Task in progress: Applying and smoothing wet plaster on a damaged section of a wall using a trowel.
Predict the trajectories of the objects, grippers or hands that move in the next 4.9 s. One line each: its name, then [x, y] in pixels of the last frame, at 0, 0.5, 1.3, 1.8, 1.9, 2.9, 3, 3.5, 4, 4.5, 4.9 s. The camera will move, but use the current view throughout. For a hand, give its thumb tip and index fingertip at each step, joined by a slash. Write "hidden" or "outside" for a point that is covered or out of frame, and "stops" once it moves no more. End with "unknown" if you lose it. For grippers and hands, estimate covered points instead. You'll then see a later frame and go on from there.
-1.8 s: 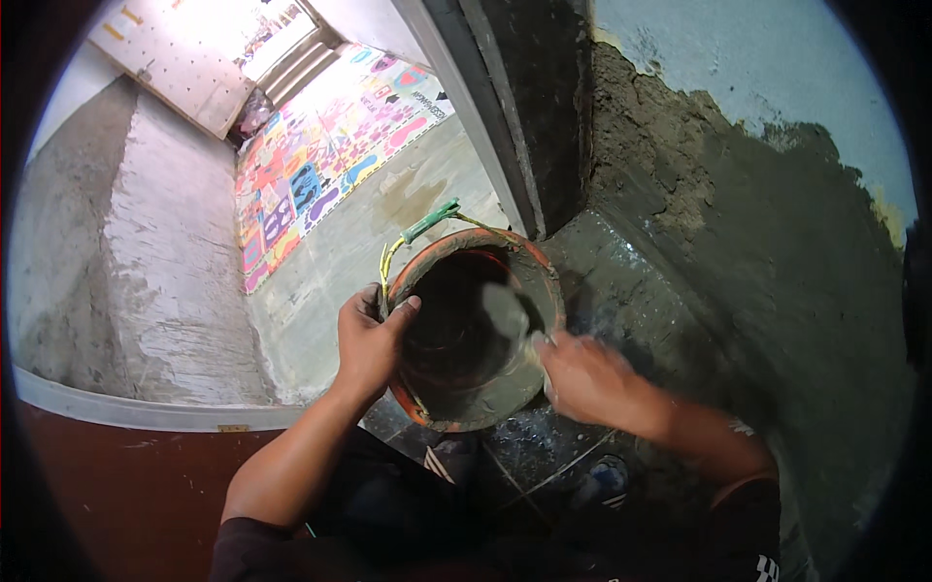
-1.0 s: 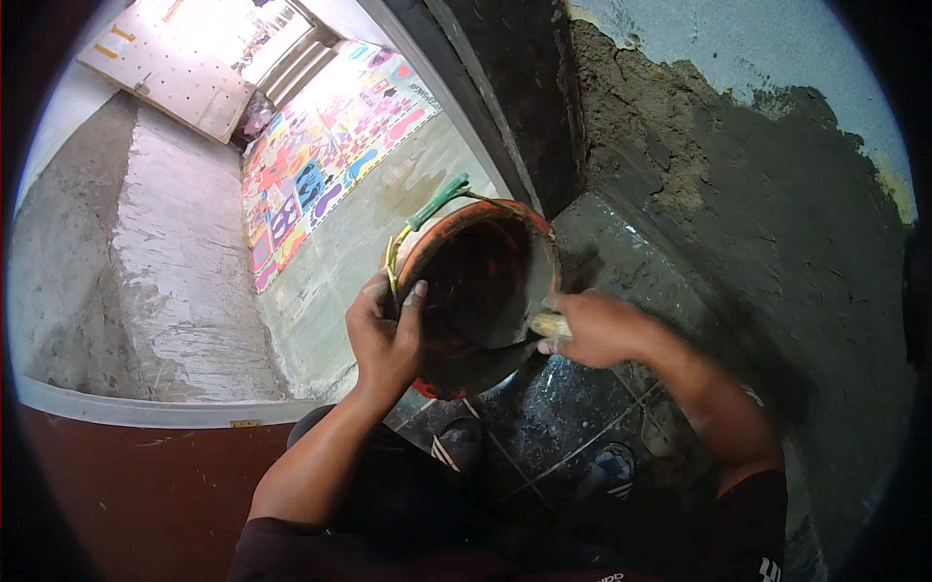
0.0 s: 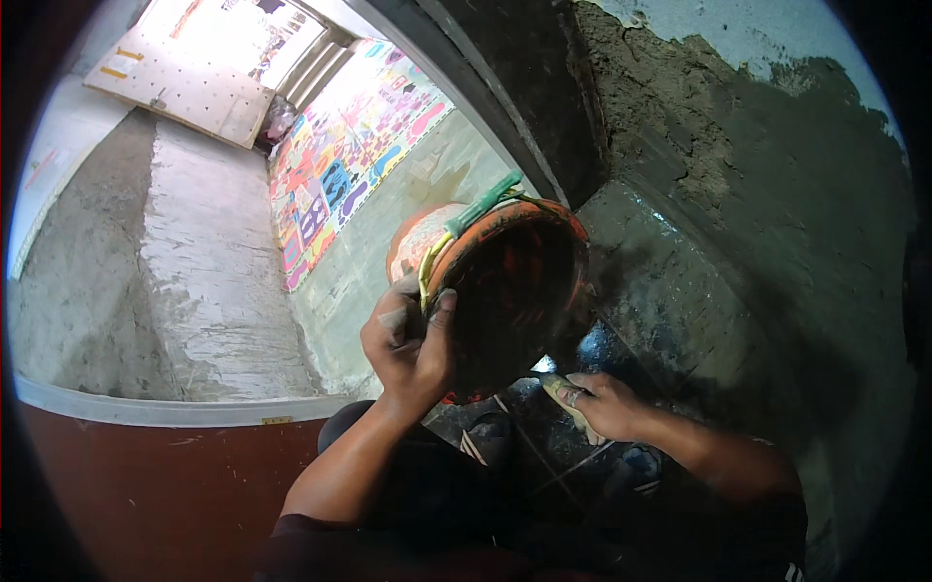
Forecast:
mortar-coated orange bucket: [492, 298] [474, 290] [461, 311] [483, 332] [486, 324] [497, 344] stops
wooden-handled trowel: [527, 372] [494, 388] [612, 294] [666, 272] [678, 245] [726, 236] [726, 240] [730, 247] [738, 297] [736, 265] [765, 265]
left hand: [448, 301]/[438, 285] [403, 311]/[392, 286] [374, 285]/[382, 283] [419, 319]/[421, 322] [418, 316]/[421, 317] [428, 327]/[432, 327] [428, 330]/[432, 330] [427, 331]/[435, 330] [438, 336]/[443, 329] stops
right hand: [562, 392]/[565, 392] [525, 397]/[519, 419] [653, 366]/[621, 360] [679, 323]/[709, 285] [691, 304]/[713, 275] [734, 290]/[743, 264] [733, 292]/[745, 267] [734, 300]/[748, 277] [742, 351]/[758, 332] [737, 318]/[755, 294] [754, 326]/[777, 300]

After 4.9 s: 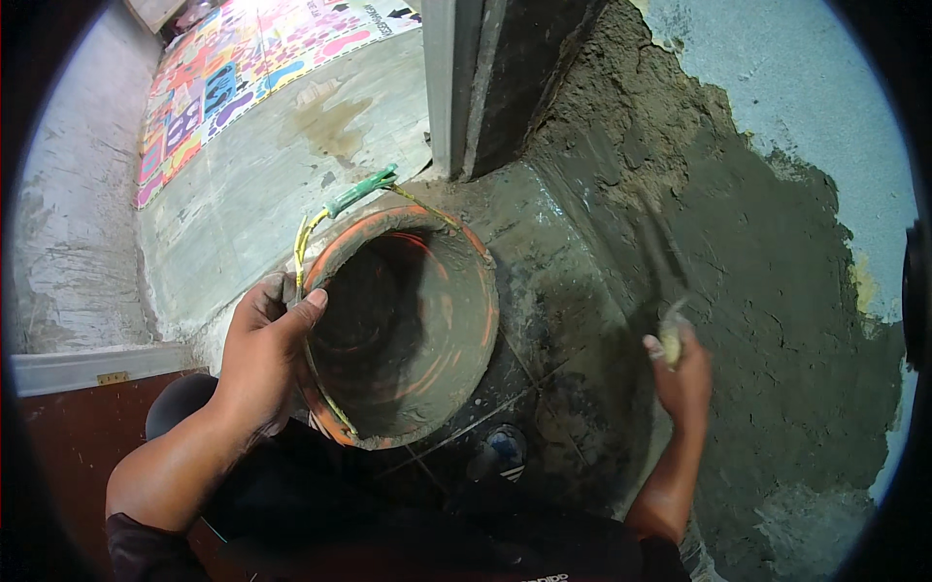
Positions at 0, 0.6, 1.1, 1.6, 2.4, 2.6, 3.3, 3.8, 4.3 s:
mortar-coated orange bucket: [398, 324] [399, 313] [400, 308] [402, 314] [402, 317] [396, 314] [406, 310] [393, 304] [390, 308]
wooden-handled trowel: [670, 288] [564, 335] [601, 309] [614, 310] [610, 321] [626, 319] [531, 324] [590, 277] [610, 275]
left hand: [323, 294]/[323, 285] [310, 279]/[318, 270] [305, 273]/[315, 264] [305, 278]/[319, 265] [305, 279]/[317, 265] [300, 278]/[314, 266] [304, 278]/[321, 264] [293, 271]/[308, 256] [290, 272]/[306, 258]
right hand: [650, 339]/[671, 320] [563, 374]/[573, 359] [598, 347]/[607, 335] [607, 350]/[614, 341] [599, 361]/[611, 349] [621, 356]/[631, 347] [540, 369]/[548, 350] [585, 314]/[591, 302] [607, 320]/[614, 308]

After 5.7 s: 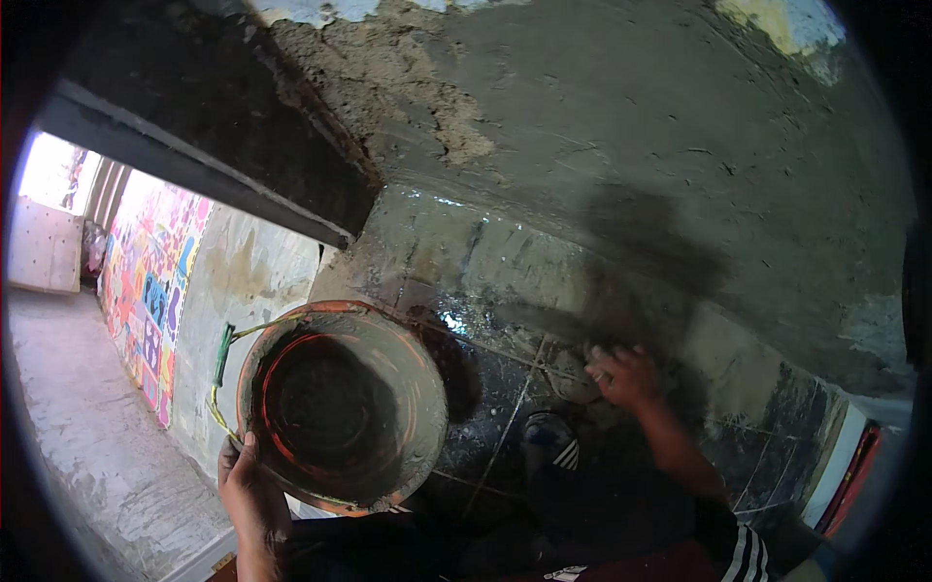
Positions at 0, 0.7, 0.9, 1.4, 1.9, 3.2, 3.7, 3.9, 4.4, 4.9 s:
wooden-handled trowel: [571, 335] [603, 266] [615, 264] [577, 295] [590, 255] [605, 381] [638, 294] [634, 295] [625, 297] [608, 250]
right hand: [595, 367]/[601, 345] [622, 307]/[627, 286] [631, 307]/[638, 288] [599, 335]/[604, 313] [607, 294]/[613, 276] [629, 406]/[632, 388] [651, 327]/[655, 309] [647, 334]/[651, 318] [640, 337]/[647, 319] [625, 289]/[632, 271]

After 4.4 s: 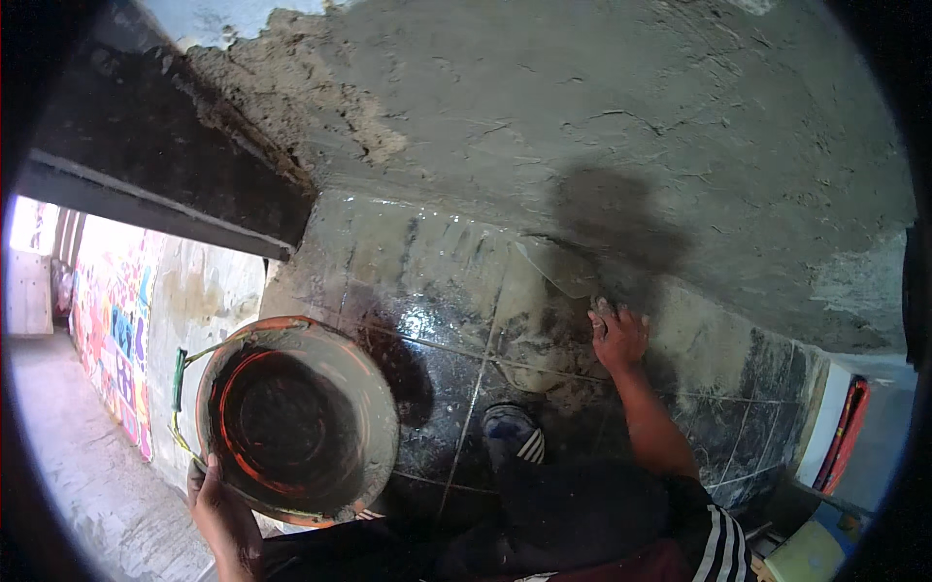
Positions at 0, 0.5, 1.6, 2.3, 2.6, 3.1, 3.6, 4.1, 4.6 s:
wooden-handled trowel: [577, 279] [551, 233] [583, 249] [566, 245] [520, 239] [548, 231] [557, 299] [584, 253] [579, 317]
right hand: [596, 318]/[602, 299] [572, 272]/[579, 252] [599, 292]/[606, 273] [588, 289]/[597, 273] [534, 277]/[541, 257] [568, 278]/[575, 253] [578, 336]/[582, 316] [603, 289]/[608, 274] [603, 352]/[604, 331]

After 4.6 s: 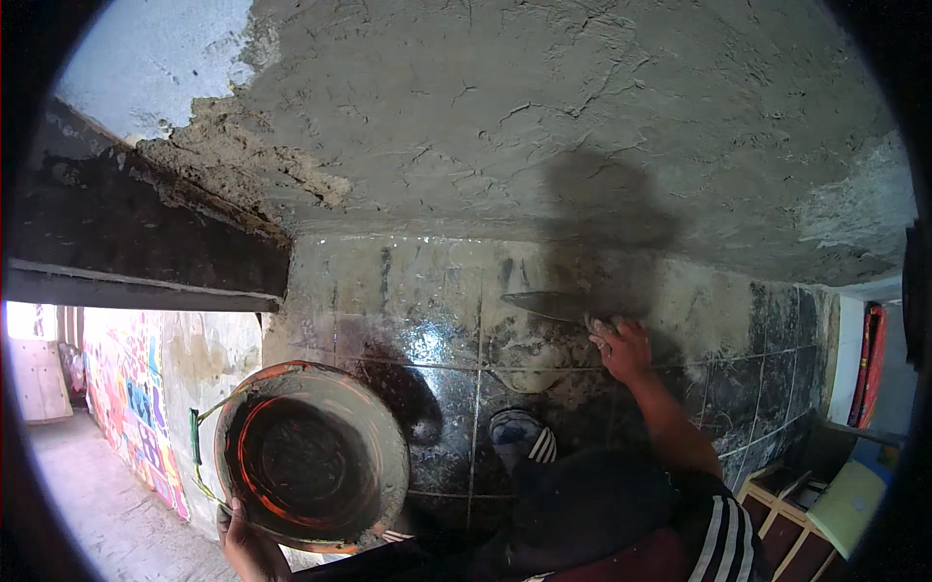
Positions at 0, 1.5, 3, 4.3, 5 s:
mortar-coated orange bucket: [312, 455] [307, 459] [311, 459] [288, 471] [280, 474]
wooden-handled trowel: [568, 310] [526, 252] [583, 258] [488, 254] [490, 224]
right hand: [598, 339]/[596, 319] [556, 287]/[556, 267] [600, 301]/[607, 280] [526, 292]/[521, 266] [533, 280]/[529, 245]

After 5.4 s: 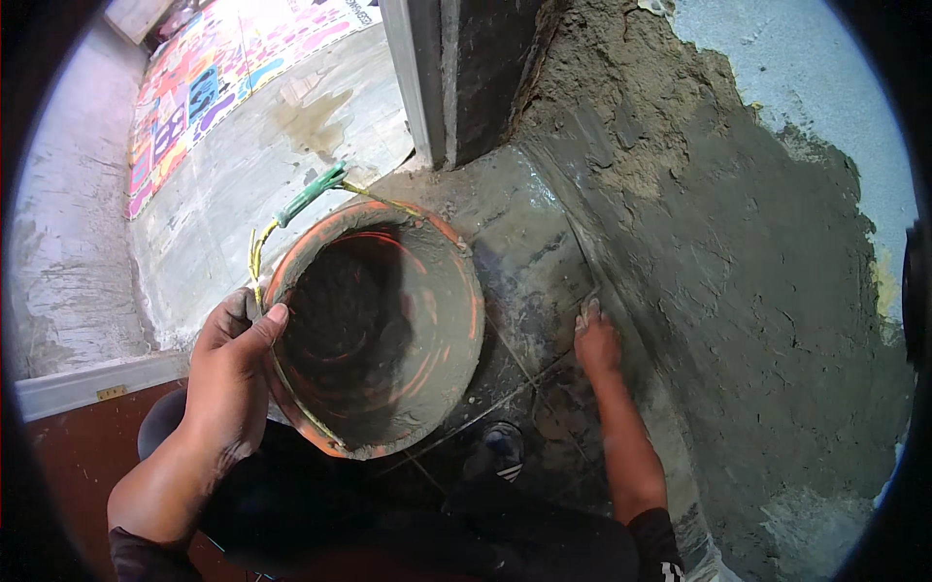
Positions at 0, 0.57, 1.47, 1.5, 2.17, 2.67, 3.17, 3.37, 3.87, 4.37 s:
mortar-coated orange bucket: [373, 329] [365, 323] [361, 327] [362, 328] [361, 322] [378, 324] [408, 355] [449, 377] [503, 524] [463, 468]
wooden-handled trowel: [585, 274] [624, 270] [638, 285] [639, 288] [653, 309] [520, 391] [384, 388] [423, 457] [475, 553] [422, 493]
left hand: [277, 304]/[282, 294] [274, 305]/[278, 286] [273, 308]/[284, 294] [272, 308]/[284, 295] [267, 301]/[276, 285] [279, 312]/[288, 296] [298, 335]/[310, 319] [349, 336]/[363, 317] [441, 494]/[457, 473] [461, 415]/[462, 420]
right hand: [579, 322]/[593, 305] [621, 322]/[635, 309] [634, 335]/[650, 319] [632, 338]/[649, 322] [644, 362]/[658, 354] [507, 473]/[528, 442] [342, 443]/[365, 423] [367, 493]/[404, 480] outside outside

